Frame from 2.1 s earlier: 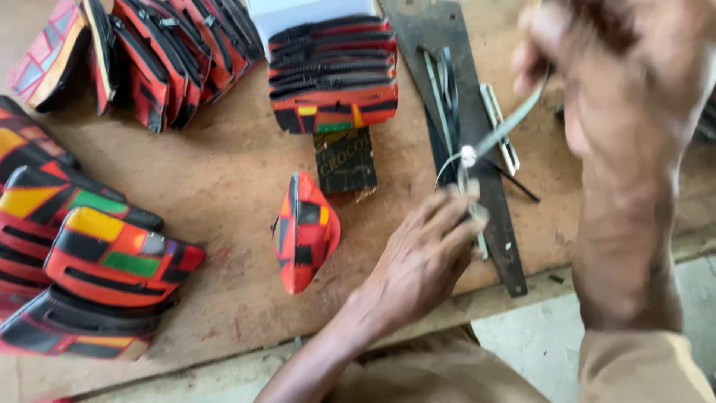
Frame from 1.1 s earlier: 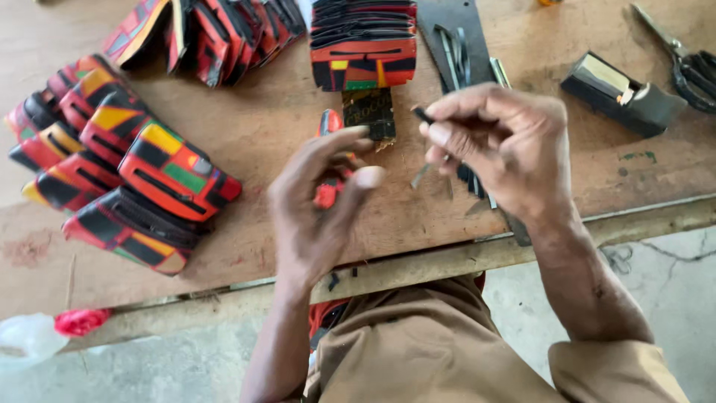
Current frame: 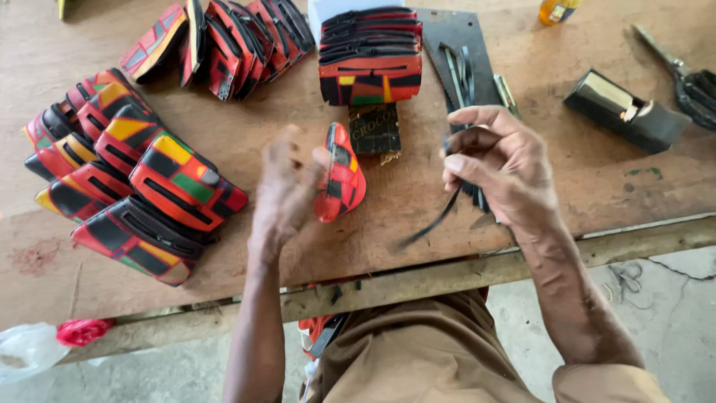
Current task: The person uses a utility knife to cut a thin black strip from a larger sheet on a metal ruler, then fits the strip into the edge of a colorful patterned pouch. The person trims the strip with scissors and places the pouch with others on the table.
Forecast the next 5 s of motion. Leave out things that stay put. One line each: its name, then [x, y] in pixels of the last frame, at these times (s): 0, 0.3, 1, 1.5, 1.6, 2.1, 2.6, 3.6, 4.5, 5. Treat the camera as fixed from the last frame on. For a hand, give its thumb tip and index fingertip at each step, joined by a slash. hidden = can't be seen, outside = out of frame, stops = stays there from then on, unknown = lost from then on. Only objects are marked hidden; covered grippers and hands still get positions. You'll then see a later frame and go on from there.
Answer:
red patchwork pouch: [340, 175] [349, 184] [345, 195] [328, 188] [329, 194] [318, 183] [349, 253] [333, 238] [328, 184] [320, 175]
thin black strip: [453, 199] [449, 179] [412, 214] [415, 204] [415, 204] [423, 153] [383, 189] [392, 185] stops
left hand: [324, 159]/[299, 136] [346, 182]/[327, 150] [340, 194]/[324, 160] [330, 195]/[289, 145] [335, 204]/[293, 147] [332, 212]/[288, 166] [363, 205]/[357, 198] [323, 179]/[327, 187] [297, 163]/[295, 162] [364, 201]/[346, 182]
right hand: [456, 156]/[455, 121] [448, 149]/[440, 132] [387, 186]/[379, 181] [391, 160]/[388, 129] [398, 162]/[393, 129] [408, 217]/[401, 212] [396, 198]/[400, 190] [381, 196]/[380, 196] [386, 191]/[387, 187] [381, 190]/[387, 186]

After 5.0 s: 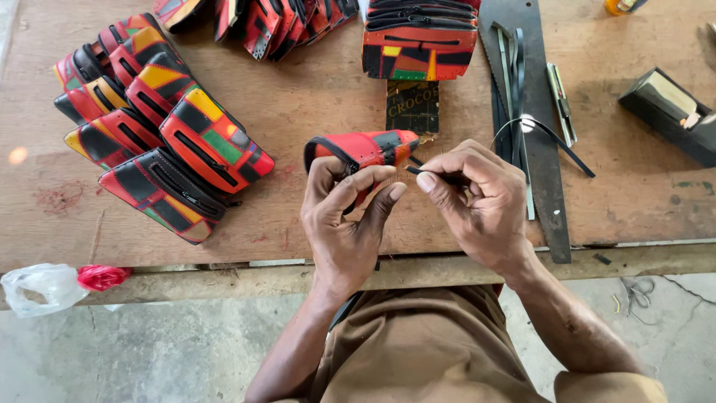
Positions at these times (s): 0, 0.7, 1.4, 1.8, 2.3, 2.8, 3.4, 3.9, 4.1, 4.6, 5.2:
red patchwork pouch: [360, 154] [366, 152] [356, 142] [367, 160] [369, 160] [366, 162] [351, 157] [366, 168] stops
thin black strip: [436, 174] [425, 181] [424, 183] [427, 185] [428, 183] [424, 185] [424, 184] [410, 182] [403, 179] [396, 176] [394, 177]
left hand: [402, 188]/[387, 166] [377, 176]/[374, 171] [359, 165]/[357, 165] [386, 193]/[383, 181] [385, 196]/[382, 184] [383, 196]/[384, 182] [337, 181]/[334, 190] [369, 198]/[358, 157] [366, 194]/[363, 162] stops
right hand: [421, 178]/[427, 174] [408, 187]/[413, 183] [413, 198]/[418, 201] [410, 193]/[413, 194] [412, 193]/[414, 194] [411, 194]/[413, 195] [416, 196]/[418, 195] [397, 195]/[405, 184] [385, 193]/[392, 185] [381, 189]/[388, 179] [380, 186]/[387, 174]

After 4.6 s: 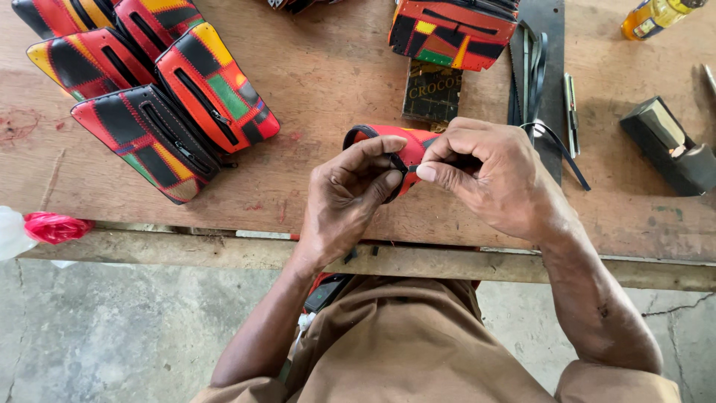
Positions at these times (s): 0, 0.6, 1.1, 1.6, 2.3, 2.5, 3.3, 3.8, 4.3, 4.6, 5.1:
red patchwork pouch: [397, 153] [397, 154] [397, 155] [406, 158] [408, 154] [407, 156] [404, 158] [402, 189] [381, 179] stops
thin black strip: [452, 163] [449, 164] [434, 175] [439, 181] [449, 169] [459, 192] [448, 180] [451, 195] [432, 207] [427, 194] [432, 165]
left hand: [399, 177]/[401, 145] [394, 174]/[400, 143] [390, 173]/[407, 153] [405, 181]/[406, 158] [412, 183]/[414, 159] [414, 183]/[414, 156] [404, 174]/[402, 149] [402, 205]/[401, 186] [390, 207]/[384, 188] [384, 198]/[378, 176] [385, 188]/[378, 166]
right hand: [422, 175]/[430, 166] [421, 171]/[429, 160] [421, 187]/[426, 162] [434, 192]/[438, 168] [440, 180]/[444, 165] [442, 191]/[452, 178] [439, 174]/[446, 169] [444, 200]/[457, 190] [421, 208]/[429, 203] [410, 189]/[425, 188] [411, 170]/[424, 162]

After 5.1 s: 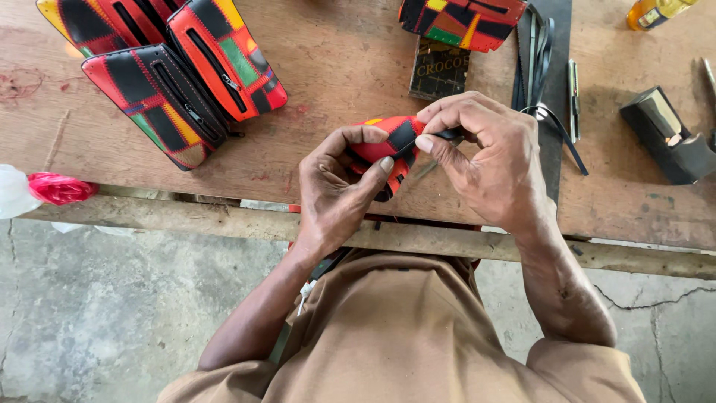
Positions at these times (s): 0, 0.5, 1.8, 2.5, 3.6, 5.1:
red patchwork pouch: [386, 146] [380, 146] [376, 145] [377, 150] [375, 152] [367, 162]
thin black strip: [440, 137] [436, 139] [418, 150] [439, 130] [440, 125] [441, 138]
left hand: [391, 160]/[384, 137] [384, 156]/[378, 140] [392, 151]/[382, 140] [388, 149]/[379, 144] [385, 154]/[369, 148] [382, 160]/[349, 168]
right hand: [420, 140]/[433, 132] [413, 142]/[426, 135] [418, 150]/[427, 141] [436, 128]/[449, 120] [433, 127]/[441, 122] [427, 142]/[427, 135]

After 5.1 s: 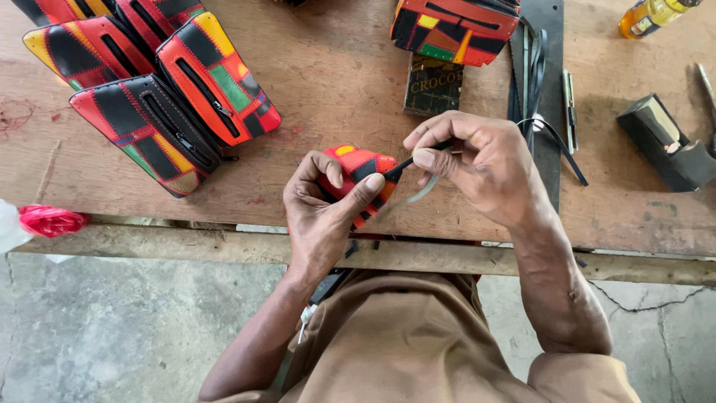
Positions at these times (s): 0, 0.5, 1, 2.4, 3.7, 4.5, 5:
red patchwork pouch: [359, 179] [359, 181] [365, 178] [352, 167] [387, 184] [389, 186] [399, 190]
thin black strip: [431, 153] [406, 171] [403, 190] [391, 170] [407, 225] [407, 232] [404, 234]
left hand: [374, 177]/[341, 185] [369, 187]/[333, 186] [368, 205]/[335, 183] [338, 186]/[325, 139] [392, 238]/[392, 193] [393, 238]/[390, 186] [381, 262]/[389, 205]
right hand: [418, 158]/[418, 151] [403, 159]/[399, 158] [396, 194]/[395, 186] [393, 170]/[391, 165] [398, 224]/[410, 220] [399, 231]/[413, 222] [398, 235]/[394, 219]

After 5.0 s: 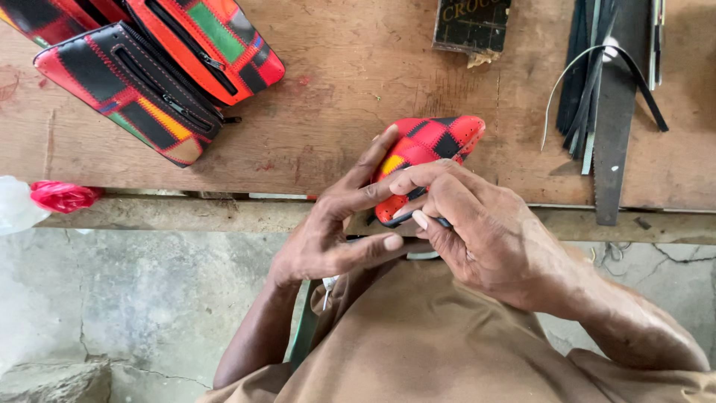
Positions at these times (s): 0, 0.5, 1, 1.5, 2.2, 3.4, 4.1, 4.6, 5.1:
red patchwork pouch: [423, 160] [422, 157] [423, 159] [418, 159] [413, 162] [402, 167] [399, 170] [398, 170] [407, 167]
thin black strip: [425, 218] [426, 220] [429, 222] [433, 198] [432, 189] [433, 179] [432, 177] [429, 177] [435, 176]
left hand: [398, 245]/[409, 179] [392, 224]/[408, 170] [394, 223]/[408, 167] [390, 225]/[404, 157] [387, 222]/[384, 136] [389, 208]/[385, 147] [386, 208]/[385, 148] [386, 207]/[384, 150] [406, 183]/[394, 146]
right hand: [418, 219]/[414, 201] [414, 220]/[427, 214] [418, 219]/[428, 212] [423, 206]/[435, 196] [420, 199]/[428, 187] [423, 190]/[427, 179] [426, 184]/[428, 173] [421, 184]/[425, 172] [419, 184]/[429, 167]

